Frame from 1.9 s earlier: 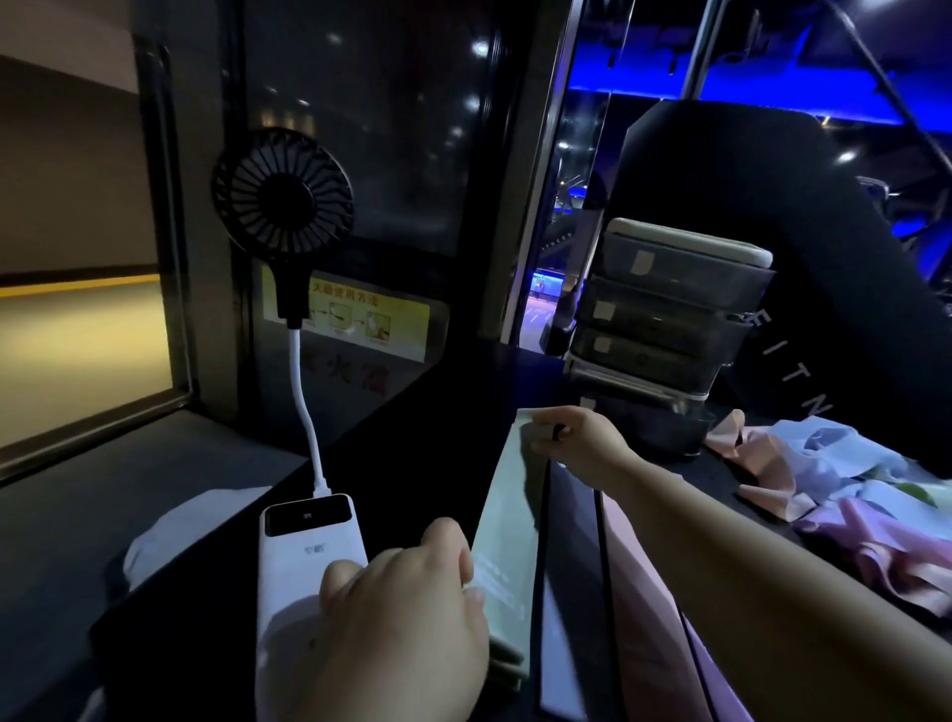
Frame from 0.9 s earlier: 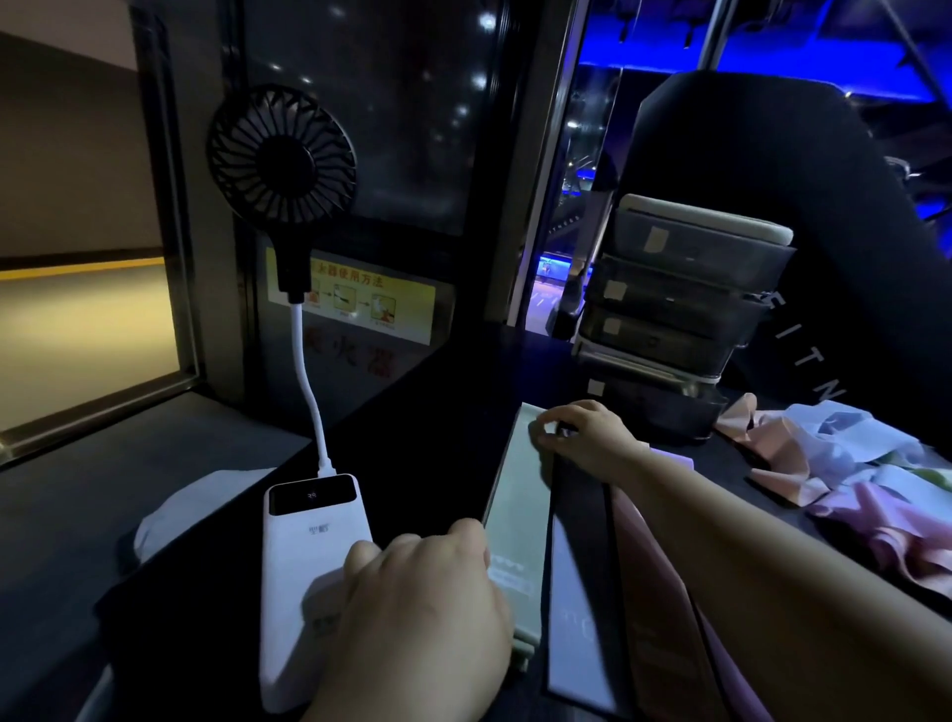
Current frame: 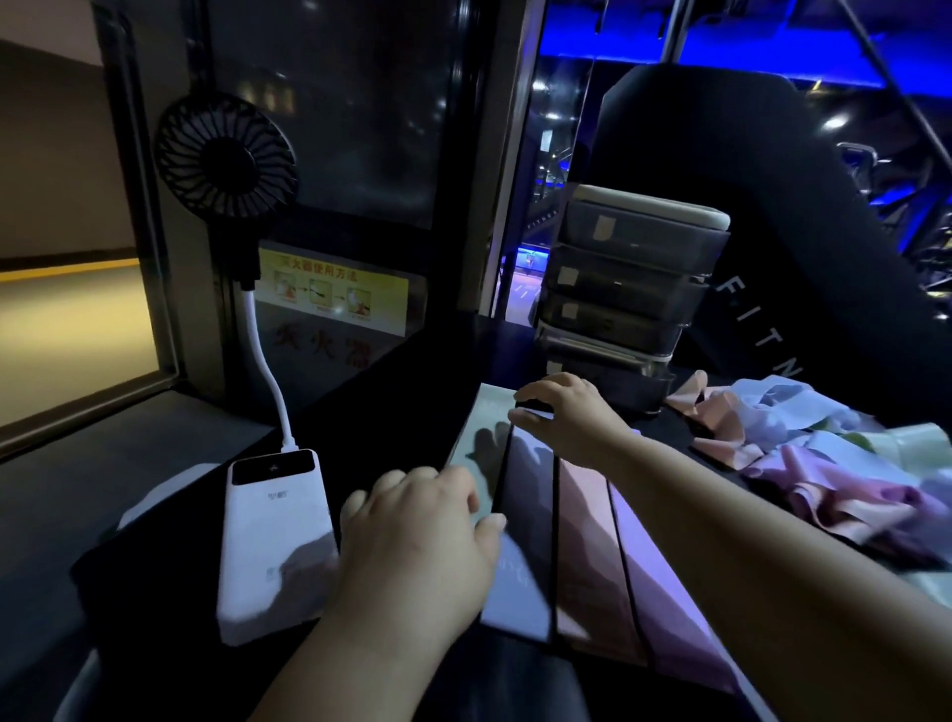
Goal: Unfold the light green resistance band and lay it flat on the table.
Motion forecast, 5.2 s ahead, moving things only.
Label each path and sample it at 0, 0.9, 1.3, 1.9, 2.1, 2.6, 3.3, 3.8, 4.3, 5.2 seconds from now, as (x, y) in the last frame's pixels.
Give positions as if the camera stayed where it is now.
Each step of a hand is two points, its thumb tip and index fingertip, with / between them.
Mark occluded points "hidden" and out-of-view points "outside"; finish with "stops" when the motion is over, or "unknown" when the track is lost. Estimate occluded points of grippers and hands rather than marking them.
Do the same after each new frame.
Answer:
light green resistance band: hidden outside outside (889, 583) (884, 582) (879, 628) (922, 613) (941, 571) (934, 575) outside
left hand: (508, 489)/(480, 481) outside/(915, 553) (931, 544)/(923, 567) (835, 452)/(872, 476) (860, 451)/(874, 489) outside/(922, 479) (937, 470)/(929, 523) (915, 471)/outside (946, 519)/(945, 523) (912, 512)/(936, 533)
right hand: (506, 413)/(514, 401) (930, 513)/(916, 519) outside outside (917, 568)/(933, 554) (935, 554)/(932, 555) outside outside/(941, 489) outside outside

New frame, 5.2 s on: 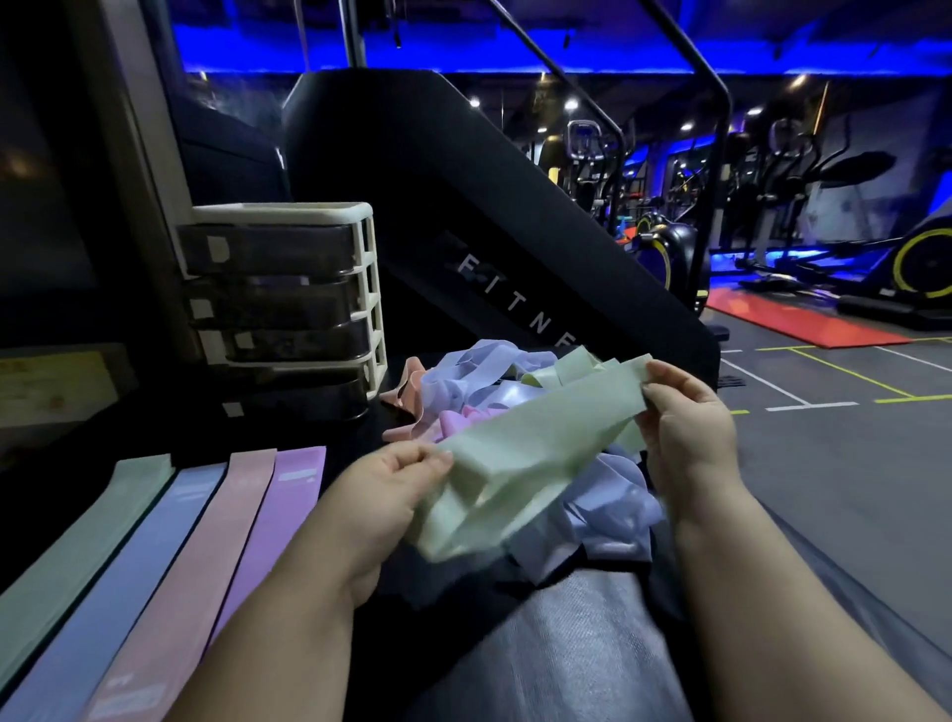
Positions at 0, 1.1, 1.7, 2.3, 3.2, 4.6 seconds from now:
light green resistance band: (535, 451) (536, 445) (534, 438) (492, 457) (106, 553) (52, 610)
left hand: (451, 455)/(467, 468) (468, 543)/(443, 462) (420, 476)/(423, 477) (385, 490)/(383, 494) outside outside
right hand: (644, 386)/(641, 367) (638, 375)/(634, 372) (636, 379)/(646, 381) (616, 384)/(609, 378) (238, 410)/(211, 400) (142, 475)/(138, 460)

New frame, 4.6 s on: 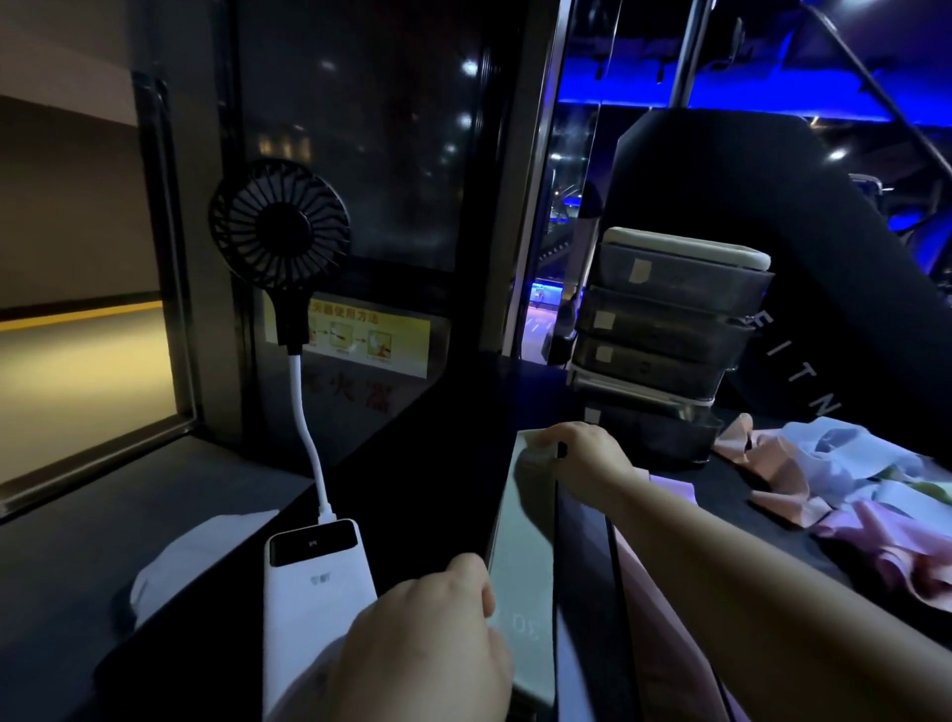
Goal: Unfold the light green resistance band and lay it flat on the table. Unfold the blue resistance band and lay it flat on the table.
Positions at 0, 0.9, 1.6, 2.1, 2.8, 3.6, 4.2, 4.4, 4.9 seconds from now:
light green resistance band: (524, 558) (521, 561) (517, 535) stops
left hand: (508, 585)/(496, 580) (491, 577)/(500, 536) (680, 607)/(650, 585) outside outside outside outside outside outside
right hand: (545, 456)/(534, 440) (547, 459)/(540, 446) (671, 493)/(666, 471) outside outside outside outside outside outside

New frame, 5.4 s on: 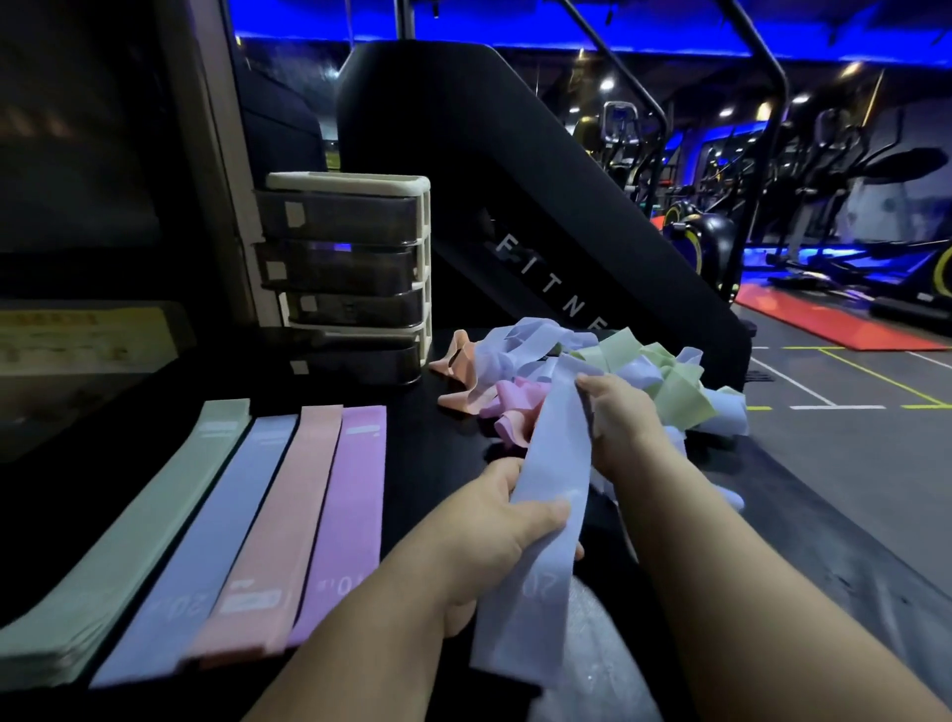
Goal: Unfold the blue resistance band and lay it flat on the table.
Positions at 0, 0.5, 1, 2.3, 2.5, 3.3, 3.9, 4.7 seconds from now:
blue resistance band: (547, 499) (455, 477) (279, 506) (207, 531) (214, 531) (262, 535) (222, 521) (222, 521)
left hand: (570, 508)/(566, 485) (387, 525)/(400, 529) (173, 578)/(177, 601) (120, 581)/(62, 593) (127, 573)/(75, 584) (84, 571)/(14, 577) (71, 595)/(42, 565) (246, 564)/(224, 538)
right hand: (577, 390)/(570, 390) (531, 392)/(529, 377) (361, 381)/(361, 376) (273, 423)/(287, 417) (258, 423)/(284, 414) (236, 436)/(256, 416) (150, 542)/(177, 488) (274, 478)/(294, 465)

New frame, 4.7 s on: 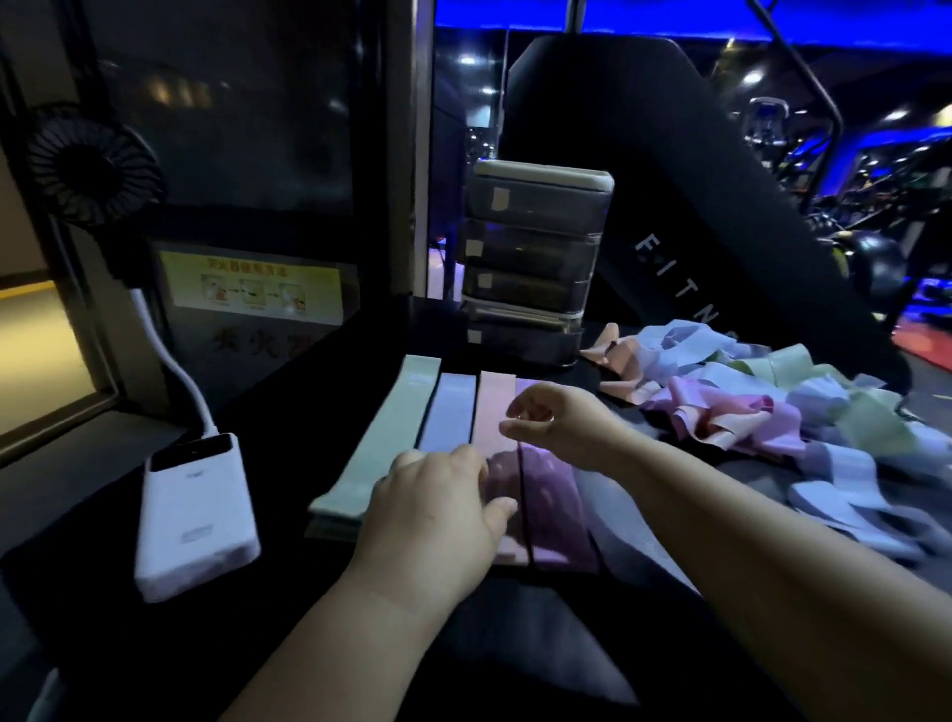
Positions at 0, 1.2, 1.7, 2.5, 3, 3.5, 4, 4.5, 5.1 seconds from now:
blue resistance band: (851, 502) (882, 509) (828, 444) (815, 451) (797, 437) (816, 445) (818, 460) (813, 429) (833, 444)
left hand: (518, 487)/(488, 464) (814, 488)/(807, 487) (731, 407)/(741, 391) (733, 406)/(742, 389) (729, 381)/(740, 386) (706, 384)/(711, 381) (759, 424)/(718, 408) (769, 404)/(720, 389) (740, 407)/(738, 404)
right hand: (496, 426)/(509, 419) (816, 452)/(846, 469) (871, 394)/(864, 417) (904, 395)/(899, 413) (871, 428)/(883, 422) (880, 406)/(857, 421) (853, 419)/(873, 409) (837, 434)/(843, 414) (904, 398)/(907, 396)

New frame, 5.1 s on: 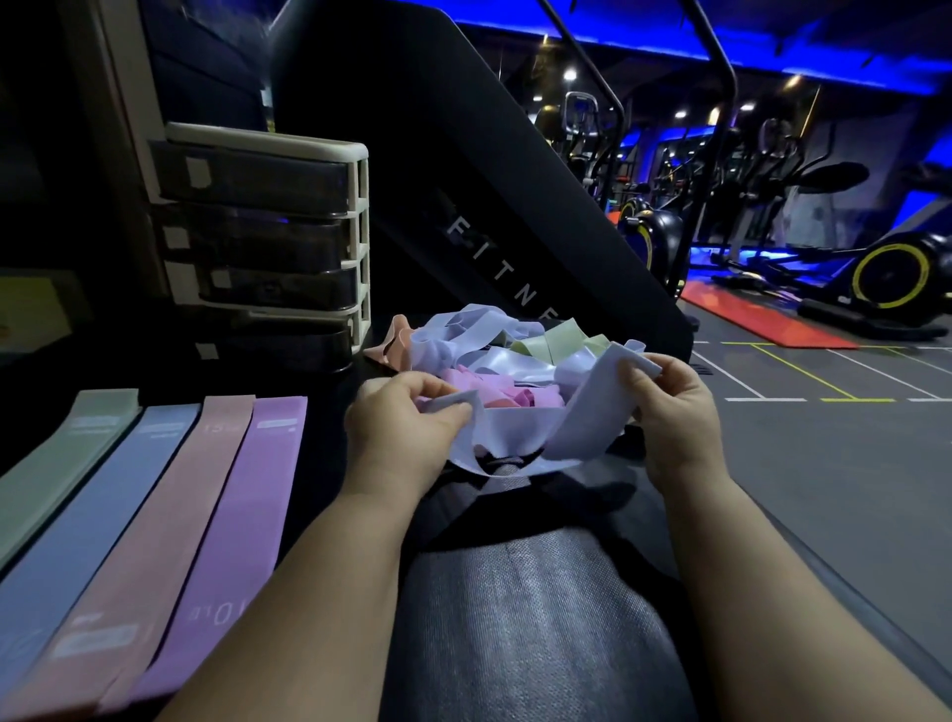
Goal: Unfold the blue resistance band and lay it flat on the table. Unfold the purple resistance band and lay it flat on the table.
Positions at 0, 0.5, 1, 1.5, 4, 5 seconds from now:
blue resistance band: (543, 432) (524, 435) (388, 491) (216, 511) hidden (15, 568)
left hand: (466, 402)/(458, 400) (409, 392)/(401, 406) (253, 544)/(247, 513) (69, 602)/(35, 625) unknown
right hand: (623, 366)/(623, 365) (637, 357)/(641, 374) (547, 365)/(556, 395) (413, 398)/(404, 399) unknown

